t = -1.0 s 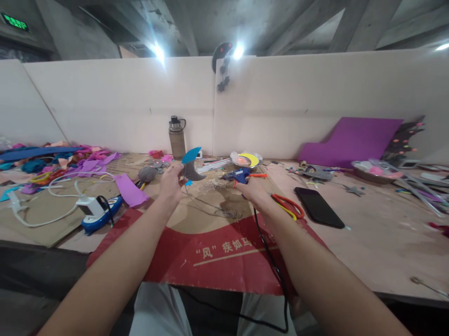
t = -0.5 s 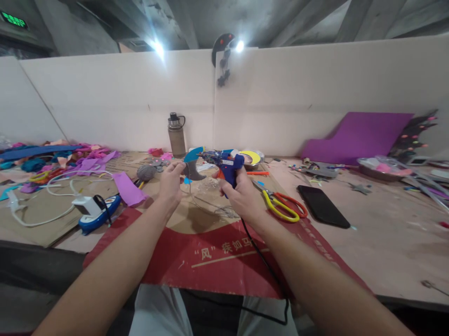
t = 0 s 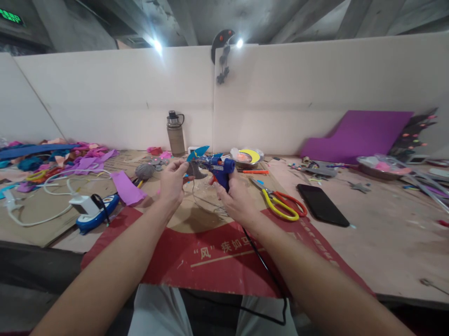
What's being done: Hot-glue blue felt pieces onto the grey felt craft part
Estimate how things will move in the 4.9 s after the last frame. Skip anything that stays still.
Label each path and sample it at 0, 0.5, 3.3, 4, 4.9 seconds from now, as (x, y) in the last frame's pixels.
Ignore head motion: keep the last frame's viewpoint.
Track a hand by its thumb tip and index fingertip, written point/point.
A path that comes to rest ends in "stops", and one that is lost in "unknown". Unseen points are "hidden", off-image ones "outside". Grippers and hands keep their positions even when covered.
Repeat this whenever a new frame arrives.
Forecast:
blue hot glue gun: (222, 171) (223, 170) (238, 184) hidden hidden
grey felt crescent with blue felt piece: (196, 161) (195, 161) (198, 162) (208, 175) (212, 176)
left hand: (190, 162)/(186, 163) (190, 162)/(186, 164) (192, 164)/(190, 164) (203, 171)/(199, 171) (209, 173)/(204, 174)
right hand: (216, 182)/(215, 177) (217, 181)/(217, 172) (237, 176)/(239, 181) (220, 170)/(221, 175) (223, 170)/(225, 175)

